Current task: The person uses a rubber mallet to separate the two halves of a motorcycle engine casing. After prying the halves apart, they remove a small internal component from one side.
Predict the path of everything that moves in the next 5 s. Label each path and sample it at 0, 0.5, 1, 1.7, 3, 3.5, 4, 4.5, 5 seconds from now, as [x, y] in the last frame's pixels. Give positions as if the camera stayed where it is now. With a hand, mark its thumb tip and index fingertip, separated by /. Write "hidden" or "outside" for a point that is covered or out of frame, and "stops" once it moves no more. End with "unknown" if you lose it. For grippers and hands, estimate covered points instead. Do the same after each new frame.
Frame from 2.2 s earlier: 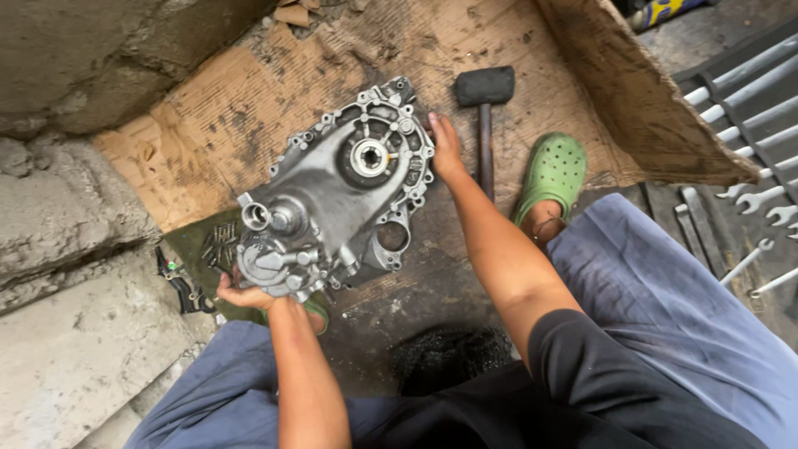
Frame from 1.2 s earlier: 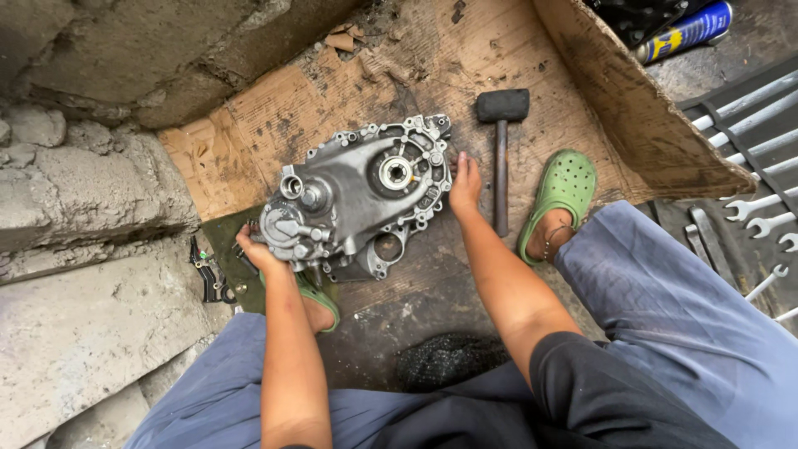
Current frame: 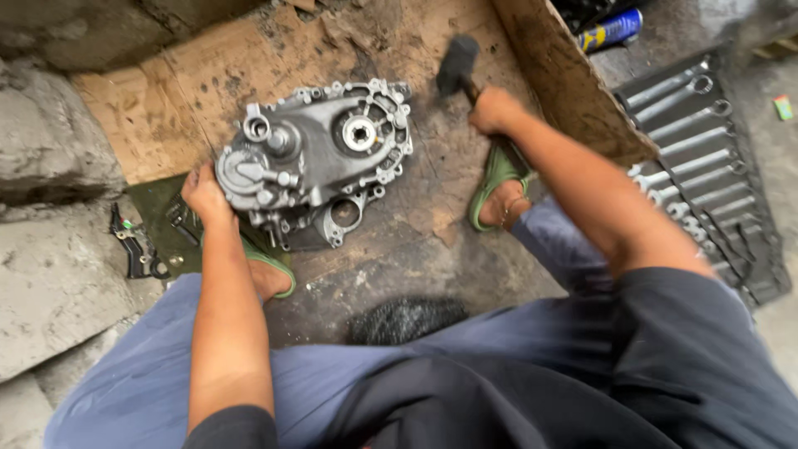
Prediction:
black rubber mallet: [471, 90] [450, 239] [444, 234] [401, 227] [432, 240] [425, 195] [407, 202] [379, 219] [387, 228]
left hand: [204, 144]/[210, 150] [217, 137]/[227, 149] [223, 143]/[232, 154] [224, 144]/[233, 160] [221, 139]/[234, 151] [224, 137]/[234, 146] [220, 134]/[231, 144] [258, 193]/[294, 221] [267, 183]/[301, 209]
right hand: [466, 114]/[481, 104] [478, 225]/[474, 215] [479, 210]/[471, 202] [434, 216]/[435, 211] [454, 207]/[461, 206] [450, 185]/[461, 184] [439, 192]/[450, 181] [402, 210]/[414, 195] [412, 225]/[421, 202]

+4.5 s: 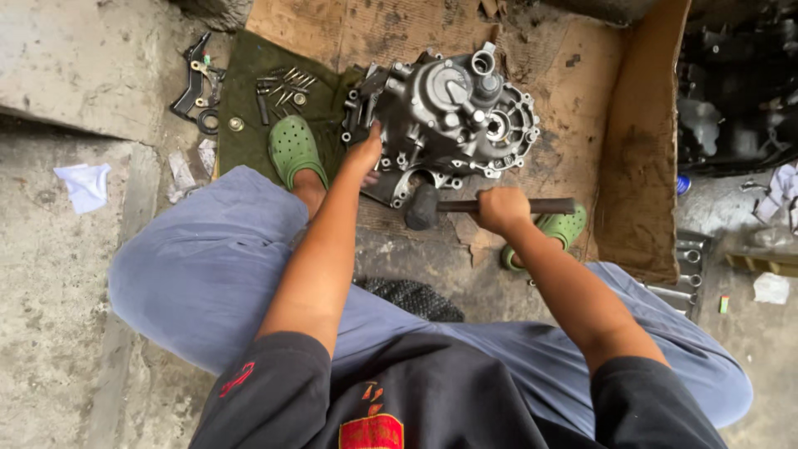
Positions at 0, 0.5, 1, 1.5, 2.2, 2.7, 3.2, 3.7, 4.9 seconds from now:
silver metal engine casing: [439, 125] [441, 122] [444, 125] [432, 138] [429, 150] [427, 138] [435, 152] [430, 156] [440, 153]
black rubber mallet: [453, 207] [462, 218] [424, 230] [420, 238] stops
left hand: [381, 117]/[381, 161] [380, 115]/[391, 156] [382, 113]/[396, 157] [363, 141]/[381, 181] [368, 171]/[370, 208] [372, 164]/[378, 203] [380, 190]/[385, 223] [392, 189]/[395, 218] [376, 174]/[380, 199]
right hand: [470, 213]/[486, 207] [476, 229]/[492, 215] [493, 189]/[499, 184] [519, 108]/[524, 120] [517, 110]/[533, 122] [485, 81]/[460, 93] [491, 98]/[475, 107] [506, 88]/[488, 103] [533, 121]/[538, 130]

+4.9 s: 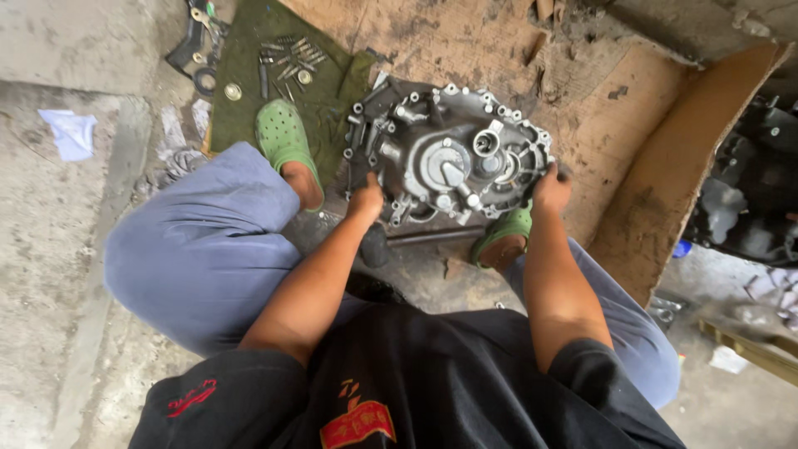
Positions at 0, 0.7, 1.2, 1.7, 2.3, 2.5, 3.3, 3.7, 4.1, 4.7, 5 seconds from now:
left hand: [377, 165]/[378, 186] [359, 108]/[383, 119] [359, 107]/[386, 131] [346, 107]/[381, 131] [342, 111]/[381, 132] [341, 107]/[381, 132] [339, 104]/[378, 130] [330, 102]/[372, 128] [325, 94]/[370, 121] [296, 90]/[345, 119] [298, 85]/[340, 117]
right hand: [556, 147]/[561, 156] [555, 140]/[538, 156] [557, 149]/[553, 167] [556, 164]/[546, 181] [557, 164]/[555, 176] [557, 163]/[557, 178] [554, 163]/[555, 177] [553, 164]/[549, 176] [548, 171]/[542, 185] [555, 176]/[545, 183] [537, 176]/[531, 186]

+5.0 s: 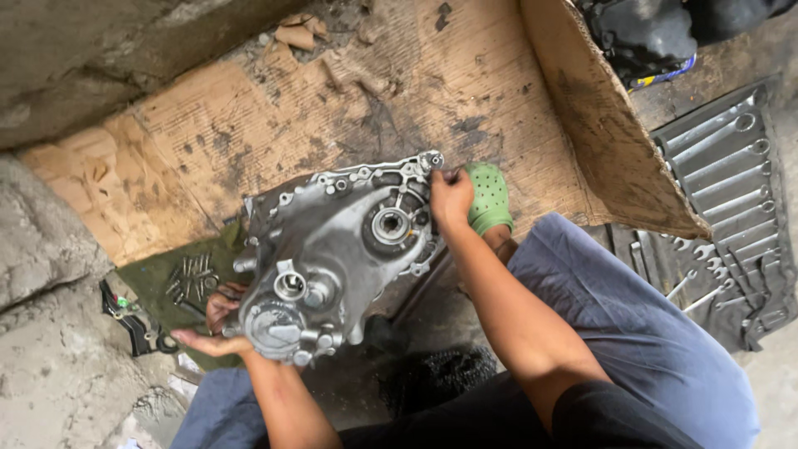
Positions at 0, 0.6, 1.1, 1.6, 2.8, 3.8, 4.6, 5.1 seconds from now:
silver metal engine casing: [337, 252] [342, 254] [337, 232] [336, 230] [317, 228] [319, 236] [327, 235] [330, 236]
black rubber mallet: [403, 312] [403, 312] [402, 305] [413, 280] [646, 156] [521, 200] [508, 281] [526, 322]
left hand: [176, 340]/[234, 315] [174, 336]/[235, 308] [160, 295]/[182, 271] [210, 241]/[214, 258] [164, 268]/[178, 268] [165, 279]/[173, 266] [178, 263]/[195, 281] [183, 266]/[200, 276]
right hand: [438, 165]/[444, 175] [471, 117]/[470, 100] [462, 186]/[467, 179] [437, 273]/[434, 267] [602, 200]/[585, 206] [522, 241]/[516, 247] [547, 261]/[538, 253] [539, 271]/[534, 264]

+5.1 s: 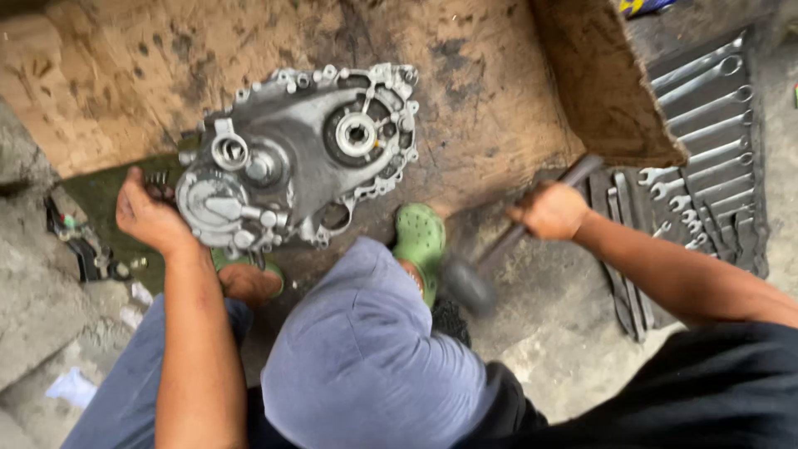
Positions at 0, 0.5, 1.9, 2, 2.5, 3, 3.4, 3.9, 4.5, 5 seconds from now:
silver metal engine casing: [299, 162] [297, 162] [306, 161] [308, 166] [317, 177] [302, 157] [264, 79] [265, 98] [241, 104] [278, 142]
black rubber mallet: [496, 253] [484, 232] [479, 154] stops
left hand: [134, 172]/[152, 186] [124, 174]/[142, 177] [158, 208]/[183, 207] [159, 211]/[186, 211] [179, 225]/[194, 229] [149, 185]/[167, 184] outside [63, 79]/[95, 85] [99, 185]/[133, 182] [212, 225]/[227, 213]
right hand: [515, 213]/[511, 205] [494, 193]/[501, 189] [427, 129]/[399, 141] [422, 138]/[401, 141] [435, 151]/[438, 156] [458, 115]/[445, 95] outside outside [340, 114]/[329, 80] [343, 92]/[308, 48]

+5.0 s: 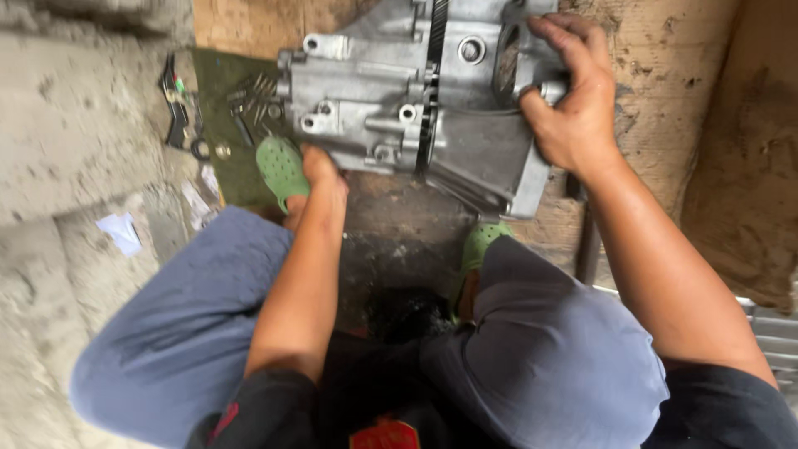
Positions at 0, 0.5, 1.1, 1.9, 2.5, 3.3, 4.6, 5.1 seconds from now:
silver metal engine casing: [421, 100] [430, 84] [416, 83] [436, 99] [443, 92] [439, 65] [436, 81] [441, 88]
left hand: [308, 144]/[324, 139] [311, 110]/[340, 120] [293, 102]/[317, 116] [317, 134]/[337, 144] [321, 128]/[339, 132] [318, 123]/[335, 128] [306, 152]/[320, 151] [308, 153]/[327, 156]
right hand: [534, 87]/[532, 30] [534, 53]/[599, 18] [508, 80]/[564, 76] [534, 116]/[575, 106] [556, 81]/[598, 68] [547, 76]/[589, 64] [530, 112]/[575, 93] [535, 112]/[572, 94]

